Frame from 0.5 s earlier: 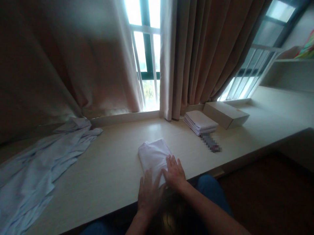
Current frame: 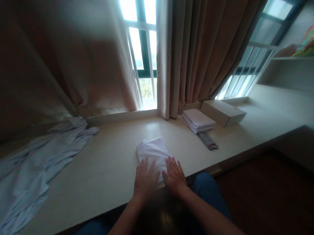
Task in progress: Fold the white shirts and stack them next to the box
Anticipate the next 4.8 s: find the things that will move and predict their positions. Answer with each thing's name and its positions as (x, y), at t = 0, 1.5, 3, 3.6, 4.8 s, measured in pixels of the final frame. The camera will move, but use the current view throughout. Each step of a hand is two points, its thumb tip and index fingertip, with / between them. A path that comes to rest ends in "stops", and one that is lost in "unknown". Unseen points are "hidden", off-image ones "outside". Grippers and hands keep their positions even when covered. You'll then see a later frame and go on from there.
folded white shirt: (154, 157) (153, 169) (153, 196) (150, 198) (155, 183)
left hand: (157, 173)/(155, 162) (141, 214)/(137, 203) (147, 228)/(146, 210) (140, 226)/(144, 213) (149, 211)/(147, 184)

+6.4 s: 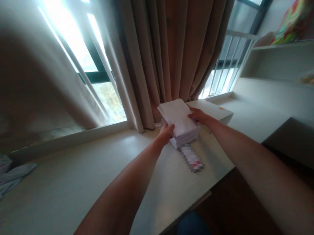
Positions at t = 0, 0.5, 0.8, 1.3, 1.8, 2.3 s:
folded white shirt: (178, 116) (178, 123) (178, 124) (181, 125) stops
left hand: (176, 125)/(173, 121) (178, 133)/(170, 129) (177, 139)/(174, 135) (141, 180)/(142, 173) outside unknown
right hand: (188, 117)/(188, 110) (191, 123)/(193, 118) (195, 127)/(194, 124) (194, 156)/(188, 146) (133, 219)/(130, 207) (127, 224)/(125, 212)

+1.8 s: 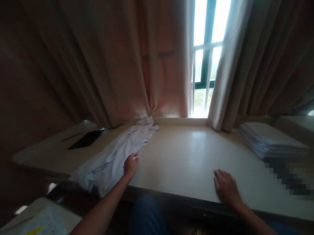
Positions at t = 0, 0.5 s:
left hand: (138, 157)/(138, 154) (119, 161)/(120, 163)

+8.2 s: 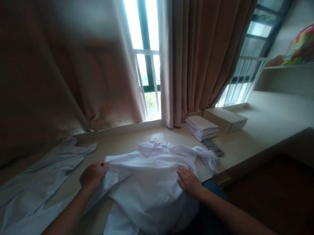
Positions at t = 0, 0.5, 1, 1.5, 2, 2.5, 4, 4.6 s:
white collared long-sleeve shirt: (152, 186) (152, 184) (154, 188) (158, 189) (160, 186) (160, 190) (163, 184) (163, 185)
right hand: (179, 181)/(176, 172) (182, 173)/(180, 169) (191, 162)/(190, 163) (185, 163)/(185, 161) (172, 183)/(175, 169) (170, 174)/(169, 166) (181, 160)/(181, 160) (178, 162)/(180, 161)

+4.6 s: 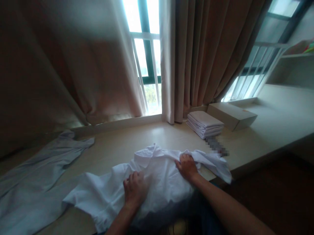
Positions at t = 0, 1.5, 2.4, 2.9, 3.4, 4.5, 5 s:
white collared long-sleeve shirt: (161, 185) (156, 178) (154, 182) stops
left hand: (150, 174)/(144, 173) (139, 157)/(137, 157) (139, 156)/(138, 155) (143, 157)/(143, 150) (143, 156)/(142, 157) (147, 159)/(147, 157) (149, 158)/(149, 151)
right hand: (178, 160)/(181, 160) (167, 150)/(169, 149) (159, 161)/(157, 154) (159, 160)/(158, 155) (162, 148)/(164, 144) (160, 155)/(160, 155) (158, 156)/(160, 157)

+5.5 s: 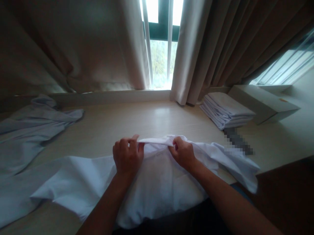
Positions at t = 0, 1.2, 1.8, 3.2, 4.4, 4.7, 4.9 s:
white collared long-sleeve shirt: (158, 184) (164, 174) (161, 178) (163, 176) (160, 171) (164, 175) (164, 176)
left hand: (143, 143)/(138, 138) (129, 142)/(127, 141) (137, 149)/(134, 150) (135, 144)/(129, 140) (109, 141)/(108, 142) (118, 145)/(115, 145) (118, 145)/(115, 147)
right hand: (170, 144)/(172, 146) (196, 131)/(197, 131) (185, 139)/(187, 140) (188, 133)/(188, 130) (200, 127)/(201, 128) (196, 134)/(198, 139) (198, 136)/(199, 140)

